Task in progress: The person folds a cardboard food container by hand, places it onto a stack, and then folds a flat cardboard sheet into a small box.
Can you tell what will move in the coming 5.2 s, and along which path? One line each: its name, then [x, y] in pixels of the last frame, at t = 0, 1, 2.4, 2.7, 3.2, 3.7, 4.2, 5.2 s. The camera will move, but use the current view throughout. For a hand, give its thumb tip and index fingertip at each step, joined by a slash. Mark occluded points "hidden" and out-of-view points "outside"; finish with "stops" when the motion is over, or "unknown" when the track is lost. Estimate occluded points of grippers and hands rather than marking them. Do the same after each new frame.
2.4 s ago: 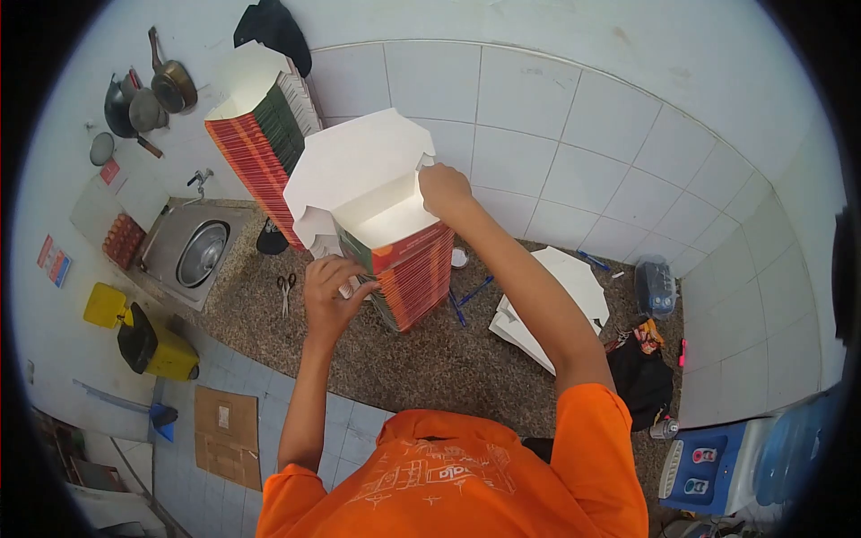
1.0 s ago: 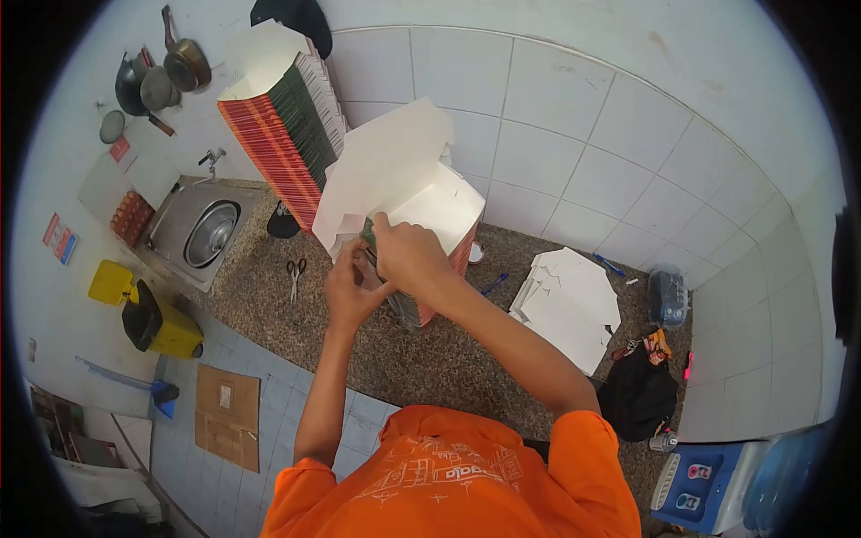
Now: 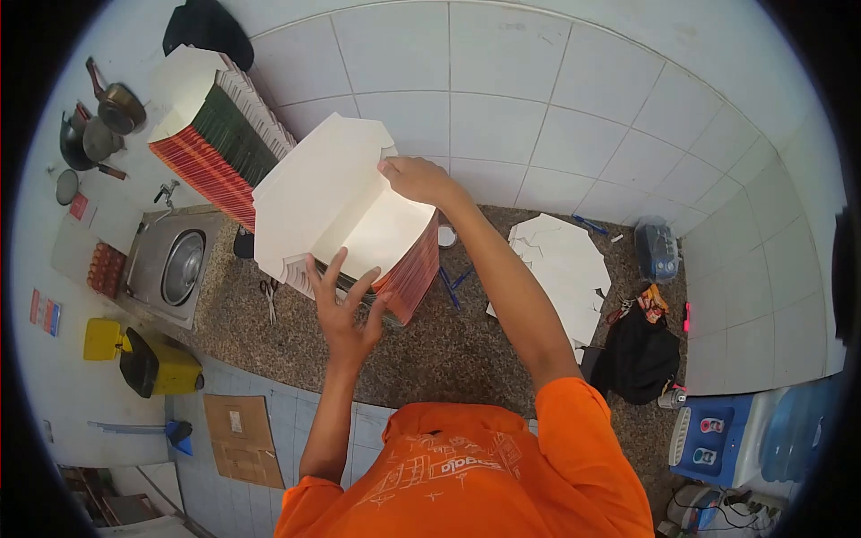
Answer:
red and green cardboard food box: [561, 276] [562, 276] [598, 261] [525, 302] [561, 314] [536, 283] [542, 277] [497, 381]
left hand: [384, 293]/[375, 273] [456, 356]/[463, 346] [482, 309]/[498, 309] [484, 323]/[485, 313] [534, 301]/[538, 294] [549, 306]/[561, 300] [541, 299]/[554, 305] [490, 369]/[500, 357]
right hand: [381, 165]/[383, 172] [543, 322]/[539, 306] [571, 315]/[571, 313] [552, 348]/[566, 340] [540, 357]/[559, 323] [550, 340]/[574, 315] [548, 351]/[564, 324] [505, 386]/[508, 371]

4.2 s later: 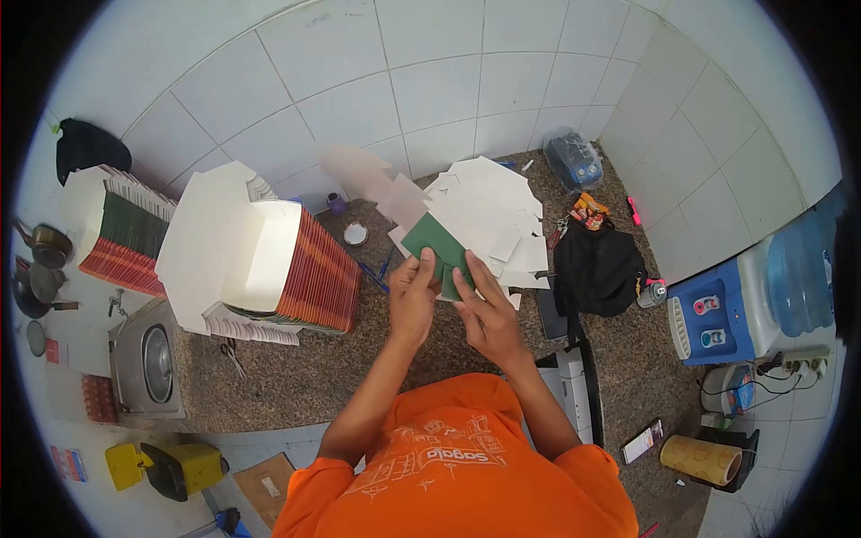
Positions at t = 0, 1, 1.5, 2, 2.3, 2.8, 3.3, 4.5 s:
red and green cardboard food box: [420, 231] [430, 348] [411, 339] [440, 364] [426, 364] [397, 319] [386, 295] [428, 319]
left hand: [424, 253]/[445, 253] [415, 340]/[422, 325] [360, 331]/[373, 304] [427, 377]/[432, 379] [416, 359]/[427, 371] [390, 323]/[397, 321] [389, 292]/[406, 287] [355, 311]/[364, 266]
right hand: [458, 300]/[458, 267] [434, 351]/[432, 336] [439, 342]/[450, 296] [425, 351]/[410, 327] [426, 358]/[410, 341] [414, 349]/[412, 336] [429, 303]/[420, 279] [449, 293]/[458, 279]

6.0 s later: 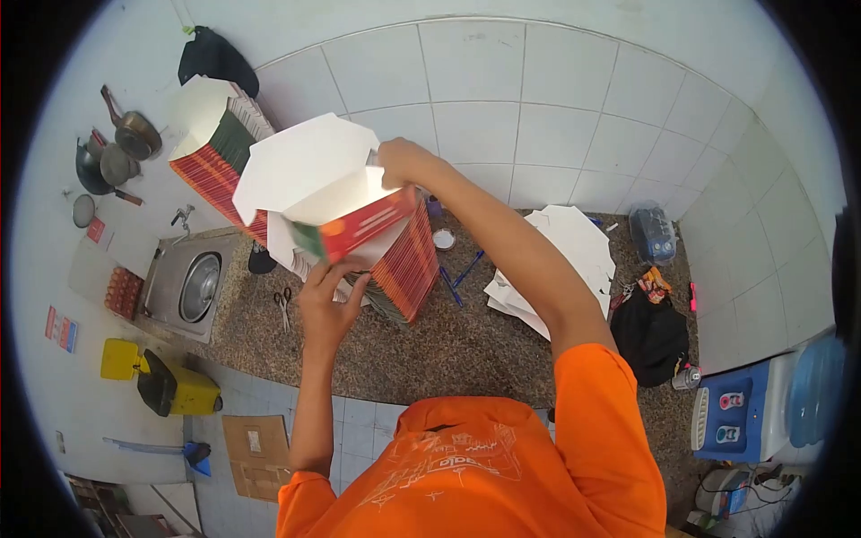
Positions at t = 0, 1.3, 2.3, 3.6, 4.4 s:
red and green cardboard food box: [572, 249] [572, 249] [558, 255] [535, 269] [530, 252]
left hand: [364, 278]/[356, 268] [360, 270]/[317, 248] [386, 277]/[381, 262] [495, 274]/[499, 265] [519, 290]/[532, 287]
right hand: [391, 183]/[389, 176] [318, 258]/[332, 249] [528, 297]/[535, 276] [505, 339]/[524, 303] [531, 308]/[541, 284]

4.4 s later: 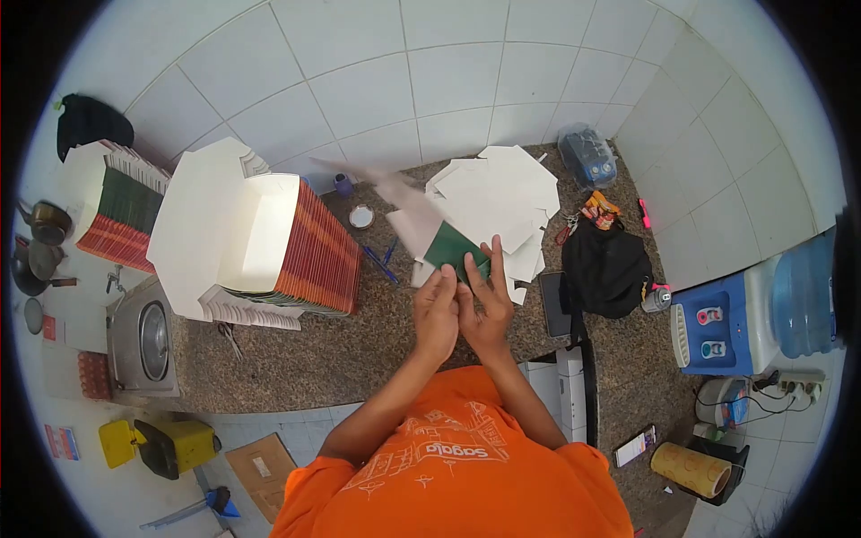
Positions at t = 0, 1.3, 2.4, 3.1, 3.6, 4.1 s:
red and green cardboard food box: [433, 235] [435, 275] [414, 275] [421, 286] [376, 267] [275, 254]
left hand: [442, 268]/[457, 259] [377, 315]/[392, 304] [394, 283]/[402, 276] [412, 299]/[438, 300] [373, 351]/[351, 266] [370, 373]/[348, 320]
right hand: [461, 284]/[464, 255] [481, 288]/[491, 267] [429, 339]/[436, 324] [441, 289]/[458, 276] [497, 201]/[466, 200] [386, 196]/[409, 164]

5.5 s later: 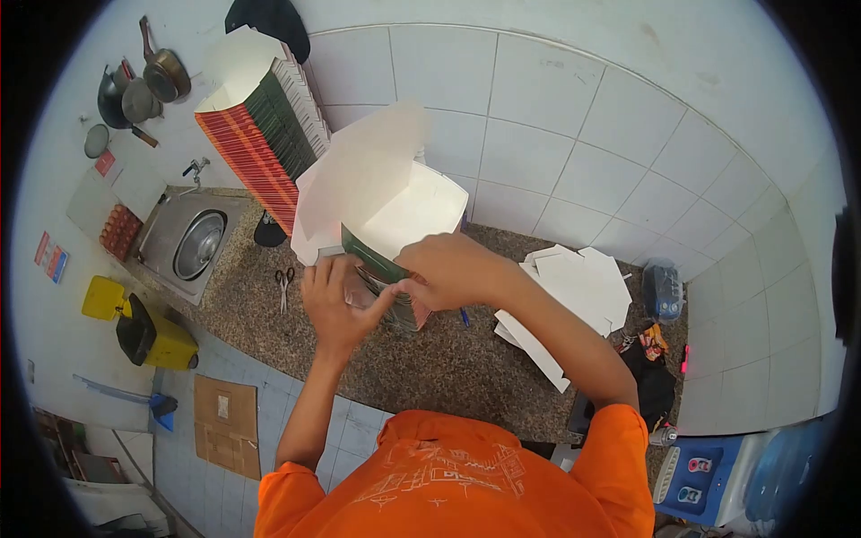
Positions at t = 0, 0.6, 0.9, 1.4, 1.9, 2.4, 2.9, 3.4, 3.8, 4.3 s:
red and green cardboard food box: [579, 289] [579, 289] [579, 289] [580, 294] [596, 266] [555, 338] [531, 334] [552, 319] [539, 375] [513, 384]
left hand: [384, 280]/[361, 265] [380, 282]/[346, 253] [415, 297]/[409, 267] [415, 292]/[413, 273] [487, 326]/[500, 309] [502, 337]/[474, 305] [537, 319]/[538, 312] [539, 325]/[552, 329] [530, 369]/[538, 360] [505, 360]/[512, 342]
right hand: [406, 285]/[420, 282] [342, 272]/[356, 259] [409, 157]/[424, 156] [517, 304]/[548, 283] [593, 339]/[591, 328] [570, 383]/[583, 369] [564, 378]/[576, 357] [549, 367]/[566, 345] [569, 364]/[566, 352] [511, 390]/[519, 369]

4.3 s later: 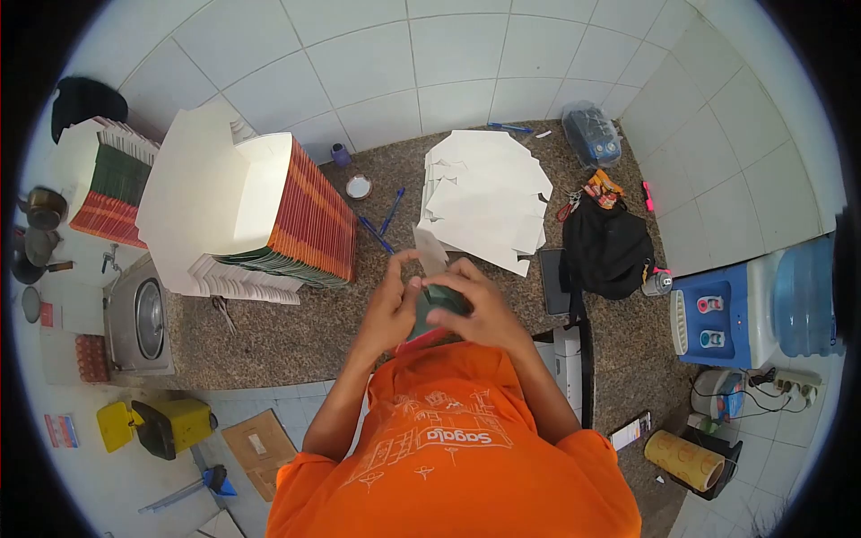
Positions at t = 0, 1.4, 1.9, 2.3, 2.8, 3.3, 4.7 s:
red and green cardboard food box: [435, 303] [446, 320] [450, 325] [430, 317] [403, 262] [404, 245] [306, 253]
left hand: [416, 279]/[416, 255] [434, 329]/[436, 329] [433, 320]/[441, 332] [421, 302]/[431, 305] [393, 261]/[400, 252] [414, 267]/[430, 259] [332, 274]/[268, 223]
right hand: [431, 312]/[429, 284] [433, 303]/[417, 284] [439, 315]/[422, 293] [437, 286]/[430, 274] [419, 302]/[427, 278] [432, 267]/[442, 256] [321, 204]/[321, 180]

